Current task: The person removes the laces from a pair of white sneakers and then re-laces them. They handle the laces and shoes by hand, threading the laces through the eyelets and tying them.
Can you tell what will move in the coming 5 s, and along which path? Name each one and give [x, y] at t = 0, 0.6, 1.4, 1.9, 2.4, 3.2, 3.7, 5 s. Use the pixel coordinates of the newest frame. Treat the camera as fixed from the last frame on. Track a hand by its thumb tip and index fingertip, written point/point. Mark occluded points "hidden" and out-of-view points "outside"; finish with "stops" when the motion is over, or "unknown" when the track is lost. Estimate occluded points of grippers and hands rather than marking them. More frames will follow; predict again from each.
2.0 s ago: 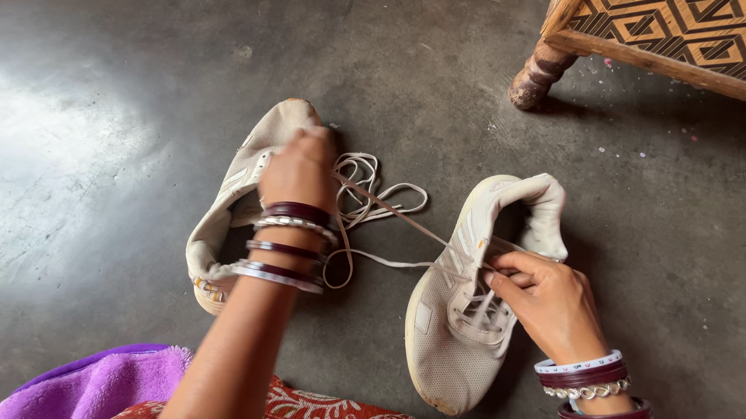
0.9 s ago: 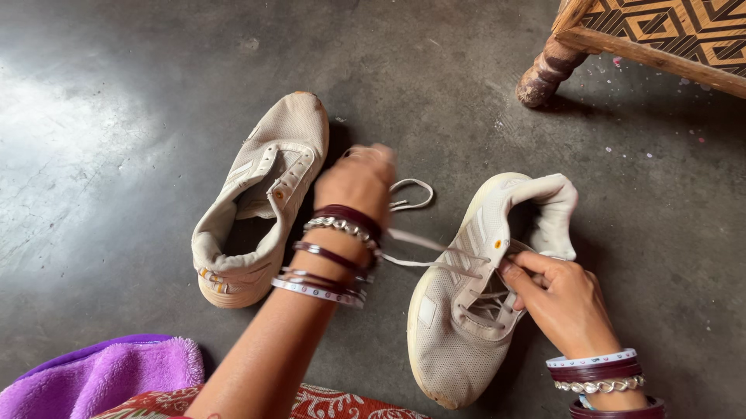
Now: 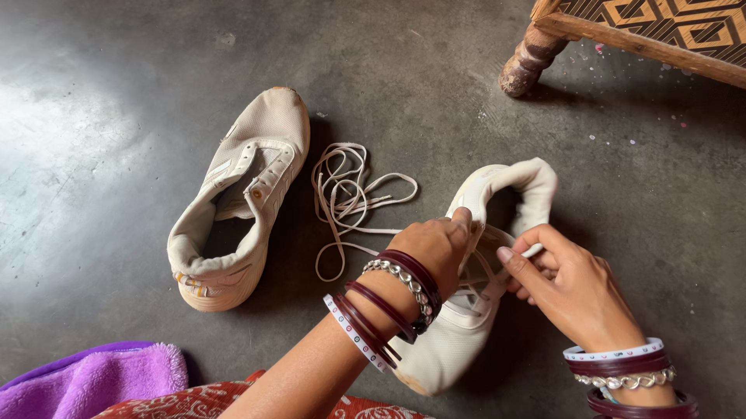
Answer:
white sneaker: [476, 275] [483, 284] [480, 270] [480, 270] [480, 270] [480, 270] [503, 276] [497, 266]
white shoelace threaded in sneaker: [480, 265] [493, 260] [490, 265] [479, 254] [503, 247] [430, 242] [518, 266] [513, 269]
left hand: [461, 256]/[459, 226] [508, 251]/[513, 208] [466, 203]/[476, 171] [448, 174]/[461, 128] [486, 205]/[496, 189] [453, 133]/[461, 118] [528, 229]/[535, 216] [512, 254]/[518, 249]
right hand: [499, 251]/[514, 261] [483, 275]/[488, 255] [538, 232]/[531, 227] [586, 240]/[614, 185] [575, 245]/[569, 227] [423, 336]/[402, 306] [551, 231]/[549, 211] [530, 257]/[543, 250]

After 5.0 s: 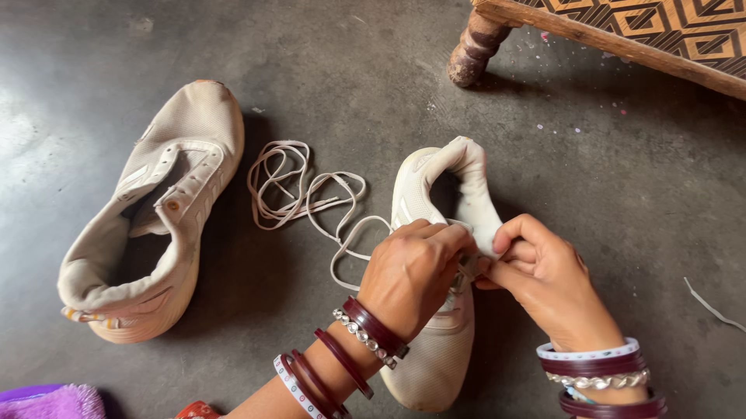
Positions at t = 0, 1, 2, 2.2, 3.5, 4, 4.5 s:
white sneaker: [445, 270] [429, 267] [436, 263] [429, 264] [432, 266] [426, 266] [424, 262]
white shoelace threaded in sneaker: [460, 274] [463, 269] [456, 250] [447, 254] [450, 256] [439, 262] [438, 270]
left hand: [459, 258]/[465, 252] [463, 264]/[475, 225] [422, 233]/[422, 189] [419, 234]/[421, 198] [416, 242]/[424, 217] [392, 209]/[414, 176] [404, 248]/[428, 189]
right hand: [478, 258]/[491, 250] [481, 271]/[470, 255] [563, 220]/[551, 226] [553, 222]/[547, 215] [524, 241]/[528, 240] [481, 250]/[484, 228] [477, 247]/[488, 245]

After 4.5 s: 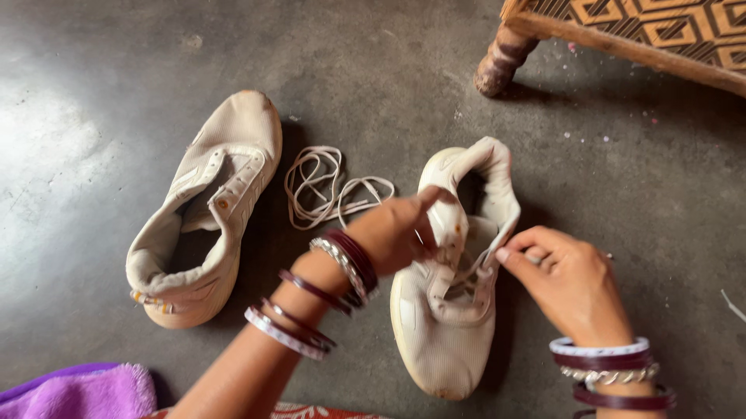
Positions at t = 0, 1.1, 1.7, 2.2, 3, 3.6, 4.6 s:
white shoelace threaded in sneaker: [464, 277] [466, 268] [471, 262] [511, 247] [464, 269] [524, 289] [460, 257]
left hand: [431, 255]/[455, 198] [416, 254]/[425, 231] [423, 245]/[427, 225] [518, 251]/[522, 200] [472, 214]/[477, 192] [463, 226]/[466, 211] [439, 237]/[433, 210]
right hand: [502, 256]/[512, 255] [512, 262]/[523, 272] [540, 261]/[551, 267] [559, 246]/[529, 252] [508, 244]/[484, 271] [662, 213]/[645, 197] [467, 249]/[469, 236]

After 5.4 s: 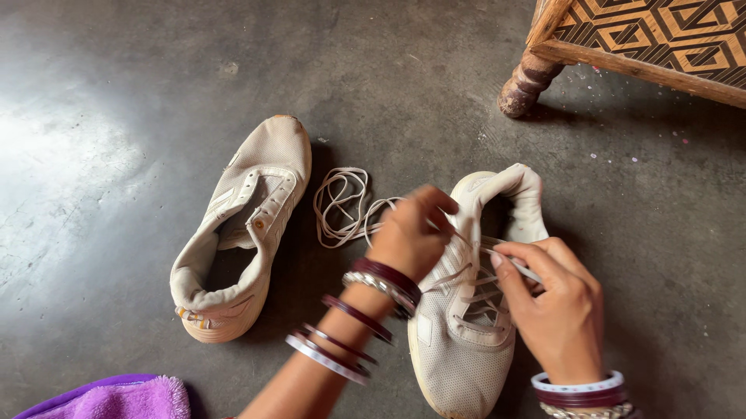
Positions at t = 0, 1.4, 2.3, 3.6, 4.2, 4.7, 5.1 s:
white sneaker: [471, 291] [470, 291] [473, 310] [474, 301] [482, 293] [473, 278] [463, 273]
white shoelace threaded in sneaker: [484, 270] [481, 279] [508, 278] [507, 283] [498, 277] [516, 273] [438, 241]
left hand: [446, 235]/[450, 213] [444, 239]/[445, 214] [513, 271]/[543, 248] [514, 273]/[530, 255] [514, 220]/[511, 199] [513, 259]/[527, 238] [520, 280]/[542, 241]
right hand: [498, 260]/[501, 245] [519, 261]/[515, 243] [511, 282]/[516, 244] [526, 278]/[524, 240] [559, 250]/[547, 243] [537, 275]/[526, 263] [544, 275]/[540, 260]

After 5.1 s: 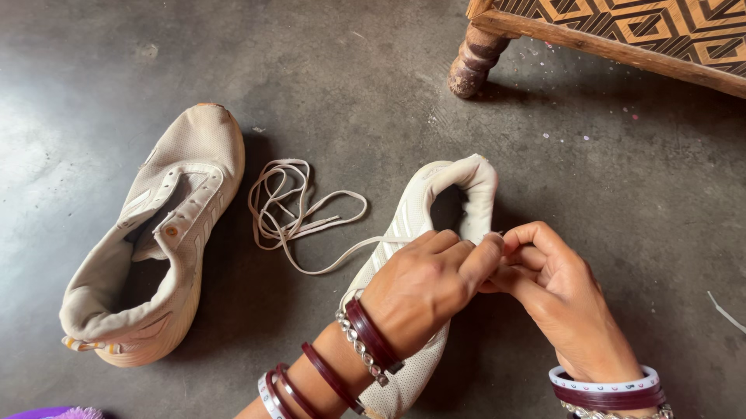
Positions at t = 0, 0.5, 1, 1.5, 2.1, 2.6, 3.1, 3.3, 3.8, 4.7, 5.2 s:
white sneaker: [414, 277] [414, 277] [428, 288] [460, 288] [430, 287] [435, 284] [439, 283] [437, 281] [431, 292] stops
white shoelace threaded in sneaker: [390, 241] [390, 240] [451, 267] [480, 275] [460, 258] [450, 274] [461, 264] [453, 268] [450, 266] [467, 277] [529, 375]
left hand: [475, 280]/[495, 238] [474, 284]/[498, 240] [445, 241]/[467, 203] [453, 247]/[458, 226] [435, 239]/[430, 227] [440, 247]/[442, 226] [429, 226]/[434, 202] [402, 256]/[433, 196] [375, 232]/[425, 179] [423, 218]/[436, 168] [461, 286]/[478, 247]
right hand: [503, 270]/[498, 254] [498, 269]/[488, 248] [513, 261]/[510, 247] [575, 246]/[586, 214] [575, 232]/[588, 230] [496, 257]/[503, 252] [531, 253]/[537, 224] [500, 259]/[501, 236] [515, 257]/[515, 249] [588, 254]/[554, 245] [719, 304]/[697, 342]

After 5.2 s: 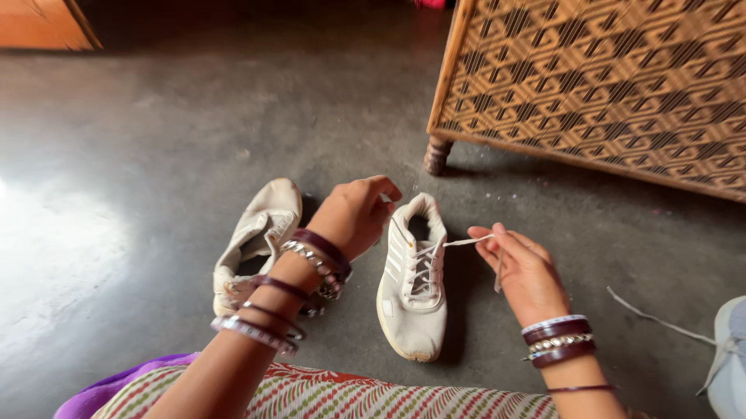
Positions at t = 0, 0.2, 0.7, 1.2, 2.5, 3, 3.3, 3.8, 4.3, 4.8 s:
white shoelace threaded in sneaker: [425, 256] [426, 261] [401, 299] [416, 267] [417, 283] [413, 279] [411, 283] [414, 285] [417, 282] [414, 278]
left hand: [389, 204]/[396, 195] [419, 202]/[425, 193] [479, 226]/[500, 222] [444, 211]/[446, 210] [423, 245]/[425, 237] [304, 256]/[308, 251] [341, 261]/[353, 247] [403, 279]/[411, 256] [398, 269]/[402, 252] [413, 267]/[415, 241]
right hand: [502, 229]/[496, 245] [494, 217]/[473, 223] [425, 256]/[426, 241] [447, 252]/[450, 235] [457, 260]/[468, 256] [505, 292]/[513, 286] [492, 287]/[490, 264] [439, 290]/[442, 286] [460, 277]/[455, 283] [440, 259]/[432, 263]

